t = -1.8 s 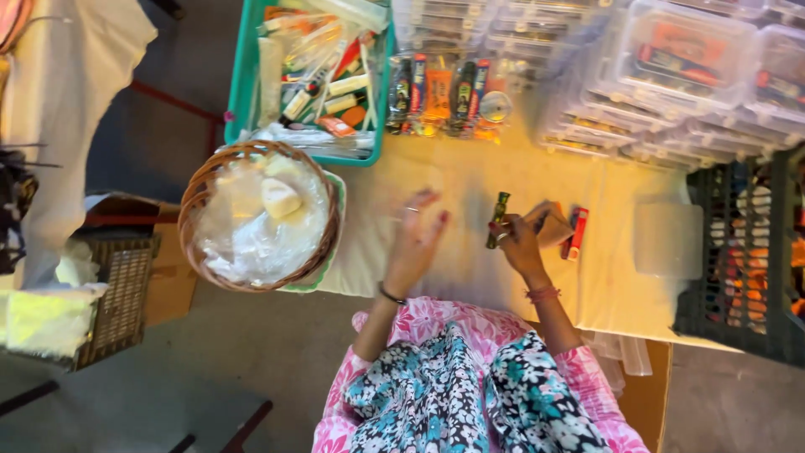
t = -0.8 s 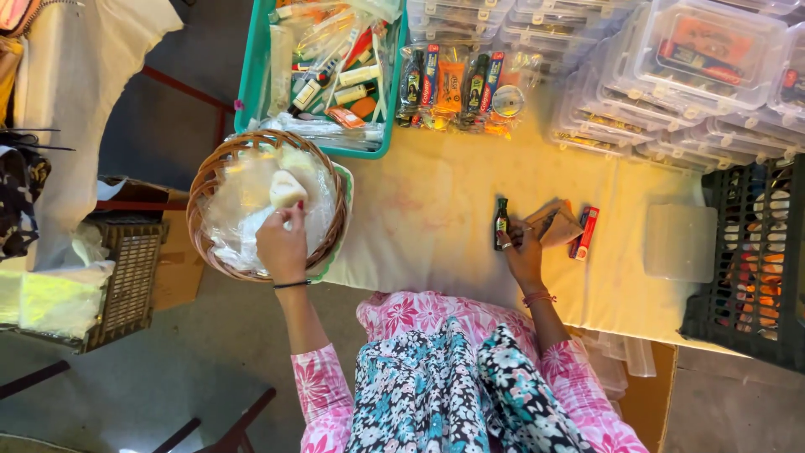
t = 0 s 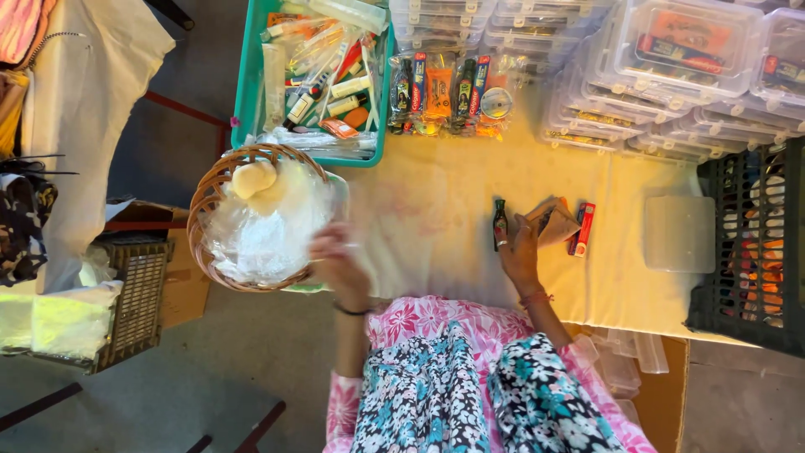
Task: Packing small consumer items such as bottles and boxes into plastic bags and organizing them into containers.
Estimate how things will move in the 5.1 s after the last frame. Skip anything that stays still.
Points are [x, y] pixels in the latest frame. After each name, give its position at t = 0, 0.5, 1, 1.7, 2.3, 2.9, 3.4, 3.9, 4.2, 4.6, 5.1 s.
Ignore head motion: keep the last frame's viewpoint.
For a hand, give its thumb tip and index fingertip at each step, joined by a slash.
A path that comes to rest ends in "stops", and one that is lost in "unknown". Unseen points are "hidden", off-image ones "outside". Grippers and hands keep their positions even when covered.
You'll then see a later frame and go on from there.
small dark green bottle: [499, 224] [499, 224] [499, 224] [499, 224] [556, 202] [551, 192] [540, 199] [519, 205] [495, 248] [514, 243] [451, 215]
clear plastic bag: [337, 233] [502, 205] [505, 223] [504, 216] [475, 200] [490, 210] [492, 219] [496, 230] [505, 257] [523, 246] [481, 232]
left hand: [335, 244]/[342, 237] [488, 240]/[482, 215] [486, 213]/[488, 209] [473, 208]/[484, 206] [470, 209]/[474, 204] [477, 220]/[485, 208] [490, 229]/[495, 221] [500, 230]/[509, 226] [508, 222]/[519, 221] [507, 186]/[525, 185] [465, 220]/[472, 217]
right hand: [498, 233]/[512, 215] [522, 226]/[510, 219] [528, 222]/[517, 216] [556, 200]/[556, 198] [540, 219]/[556, 201] [539, 209]/[576, 164] [530, 213]/[555, 165] [518, 212]/[553, 180] [508, 232]/[517, 210] [540, 206]/[537, 202] [530, 198]/[530, 196]

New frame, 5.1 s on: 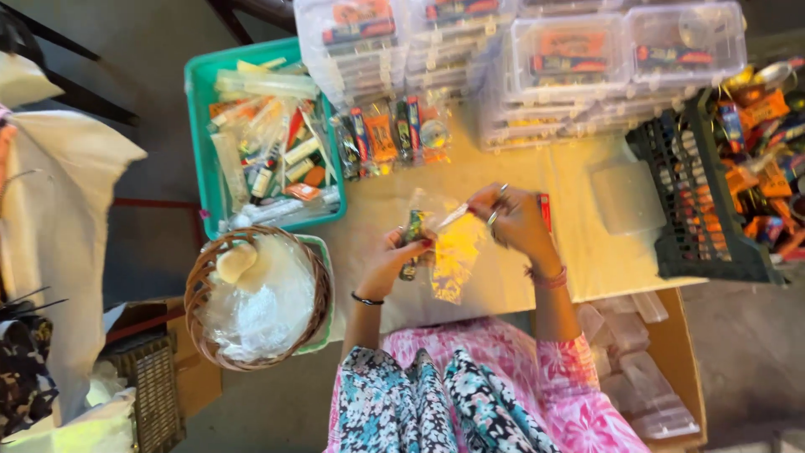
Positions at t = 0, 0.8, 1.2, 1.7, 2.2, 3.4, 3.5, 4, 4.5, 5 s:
small dark green bottle: [411, 244] [402, 240] [401, 232] [407, 242] [423, 251] [423, 261] [421, 258] [419, 245] [414, 249] [413, 250]
clear plastic bag: [443, 249] [422, 231] [428, 220] [436, 235] [442, 240] [441, 250] [431, 247] [438, 232] [432, 230] [426, 231]
red and blue toothpaste box: [545, 211] [539, 175] [510, 164] [483, 182] [476, 200] [439, 249] [437, 254] [434, 250] [430, 245] [427, 247]
left hand: [426, 243]/[432, 238] [424, 237]/[424, 236] [423, 237]/[416, 235] [432, 250]/[422, 249] [444, 259]/[444, 245] [422, 227]/[440, 229] [419, 220]/[439, 225] [443, 237]/[445, 227] [433, 231]/[434, 219] [428, 233]/[430, 220]
right hand: [473, 207]/[472, 205] [532, 201]/[532, 189] [508, 198]/[519, 152] [480, 204]/[504, 148] [475, 214]/[495, 170] [444, 222]/[455, 206] [436, 223]/[449, 208] [489, 179]/[491, 184] [503, 219]/[511, 193] [527, 195]/[525, 188]

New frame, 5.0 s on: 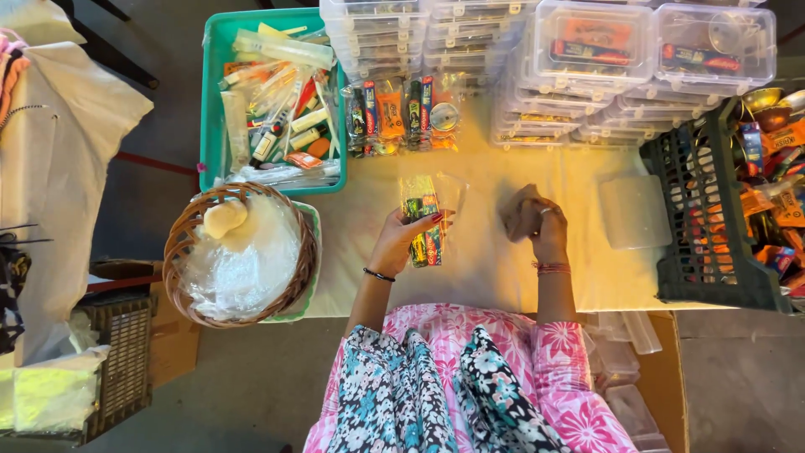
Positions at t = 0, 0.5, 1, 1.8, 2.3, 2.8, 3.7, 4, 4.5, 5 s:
small dark green bottle: [416, 232] [417, 223] [430, 227] [417, 229] [412, 245] [412, 248] [422, 228] [418, 230] [425, 229] [426, 240]
clear plastic bag: [433, 216] [432, 222] [453, 221] [435, 227] [433, 240] [436, 244] [438, 228] [435, 230] [440, 227] [441, 235]
red and blue toothpaste box: [431, 232] [432, 228] [450, 226] [434, 230] [427, 247] [428, 251] [437, 228] [434, 230] [439, 227] [438, 236]
orange sachet: hidden [544, 194] [487, 190] [475, 211] [477, 215] [463, 236] [453, 233] stops
left hand: [434, 218]/[439, 207] [434, 227]/[436, 203] [449, 244]/[457, 219] [439, 245]/[446, 216] [431, 249]/[437, 232] [430, 247]/[440, 234] [409, 220]/[423, 222] [402, 217]/[420, 222] [414, 231]/[420, 226] [414, 232]/[420, 231]
right hand: [539, 205]/[539, 198] [546, 196]/[551, 185] [497, 197]/[501, 176] [491, 216]/[488, 196] [488, 219]/[490, 206] [466, 228]/[466, 221] [464, 234]/[460, 225] [455, 235]/[454, 223] [465, 225]/[461, 211] [452, 246]/[445, 222]

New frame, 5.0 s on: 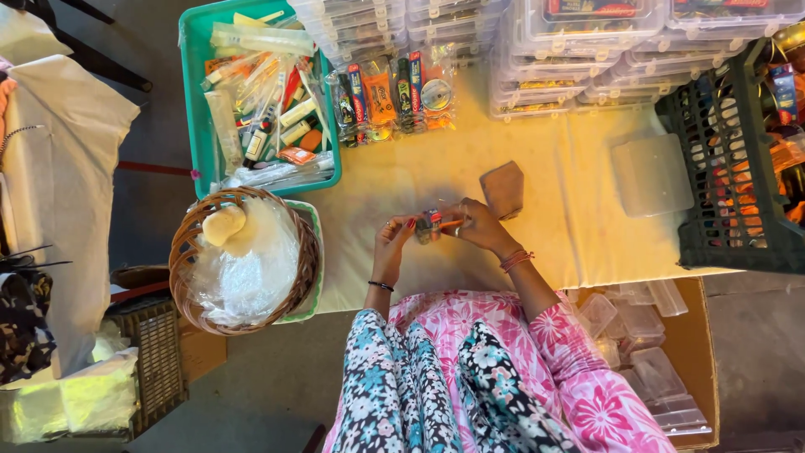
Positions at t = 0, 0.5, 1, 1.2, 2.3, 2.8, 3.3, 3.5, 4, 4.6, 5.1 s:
small dark green bottle: [423, 228] [422, 232] [419, 230] [419, 229] [428, 237] [428, 237] [424, 244] [429, 223] [415, 103] [406, 91] [386, 74]
clear plastic bag: [438, 221] [438, 227] [434, 224] [434, 221] [444, 229] [443, 230] [443, 237] [446, 218] [435, 96] [424, 85] [409, 75]
red and blue toothpaste box: [435, 223] [435, 229] [432, 225] [430, 224] [440, 232] [439, 233] [436, 241] [443, 220] [430, 99] [419, 84] [398, 72]
orange sachet: [450, 224] [450, 225] [450, 224] [450, 224] [457, 228] [458, 230] [458, 236] [464, 219] [453, 103] [442, 89] [423, 80]
left hand: [410, 222]/[416, 220] [414, 223]/[421, 218] [403, 219]/[412, 213] [401, 217]/[404, 207] [412, 221]/[409, 207] [405, 219]/[409, 219] [402, 216]/[407, 218] [398, 226]/[395, 228] [401, 235]/[386, 220] stops
right hand: [451, 232]/[441, 207] [455, 229]/[436, 217] [466, 211]/[452, 202] [458, 206]/[452, 203] [462, 211]/[461, 204] [460, 210]/[466, 213] [452, 204]/[457, 209] [465, 187]/[466, 186] [453, 55]/[452, 58] [442, 40]/[445, 50] [437, 98]/[460, 70]

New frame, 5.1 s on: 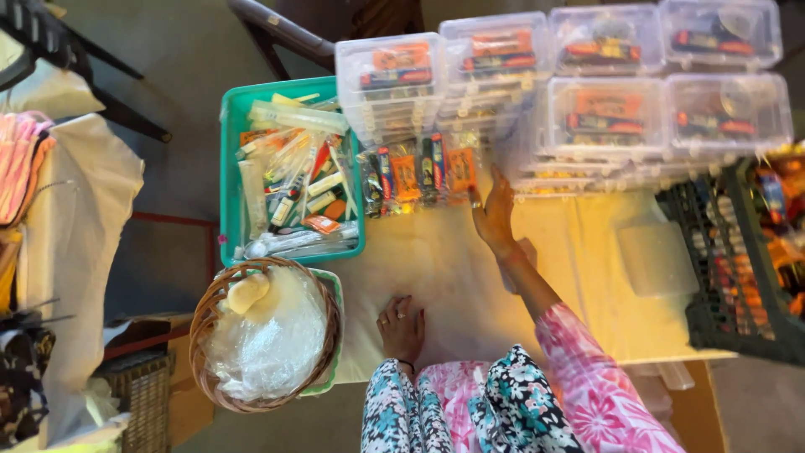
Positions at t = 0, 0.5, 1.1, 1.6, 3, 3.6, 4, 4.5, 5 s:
red and blue toothpaste box: hidden [777, 209] [777, 209] [777, 209] [777, 209] [777, 209] [777, 209] [780, 206] [740, 209]
left hand: [422, 313]/[408, 297] [410, 306]/[402, 293] [410, 305]/[402, 290] [408, 303]/[399, 292] [471, 300]/[466, 320] [476, 302]/[479, 326] [476, 302]/[485, 323] [469, 304]/[479, 323] [473, 297]/[483, 307]
right hand: [472, 188]/[494, 165] [717, 241]/[761, 231] [736, 285]/[787, 270] [739, 294]/[758, 292] [793, 276]/outside [798, 279]/outside outside [789, 215]/outside [747, 210]/[754, 198]

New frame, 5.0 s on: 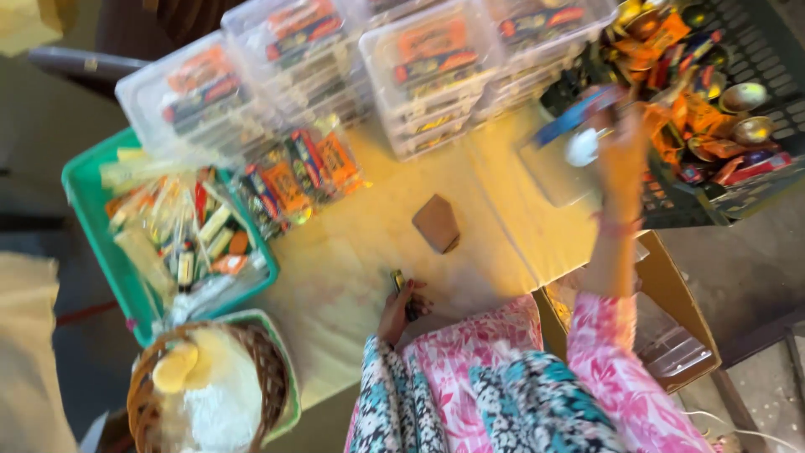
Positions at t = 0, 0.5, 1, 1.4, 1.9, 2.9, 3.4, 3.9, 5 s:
brown folded cloth: [436, 223] [436, 223] [433, 218] [442, 217] [378, 294] [351, 335] [350, 333] [346, 311] [348, 268]
small dark green bottle: [404, 291] [377, 280] [363, 275] [359, 269] [408, 242] [348, 261] [347, 270] [360, 261] [380, 304]
red and blue toothpaste box: [576, 116] [391, 288] [375, 287] [363, 282] [363, 282] hidden hidden hidden hidden
small shiny metal cup: [582, 147] hidden hidden hidden [345, 302] hidden hidden hidden hidden
left hand: [407, 283]/[423, 287] [385, 283]/[399, 274] [386, 271]/[374, 263] [370, 269]/[341, 260] [374, 275]/[387, 248] [268, 316]/[329, 238] [270, 310]/[326, 246] [298, 303]/[348, 253] [332, 294]/[365, 260]
right hand: [596, 107]/[597, 93] [387, 279]/[383, 256] [420, 247]/[418, 215] [457, 239]/[456, 232] [379, 293]/[382, 284] [363, 342]/[333, 317] [353, 344]/[329, 314] [364, 322]/[338, 297] [377, 286]/[356, 253]

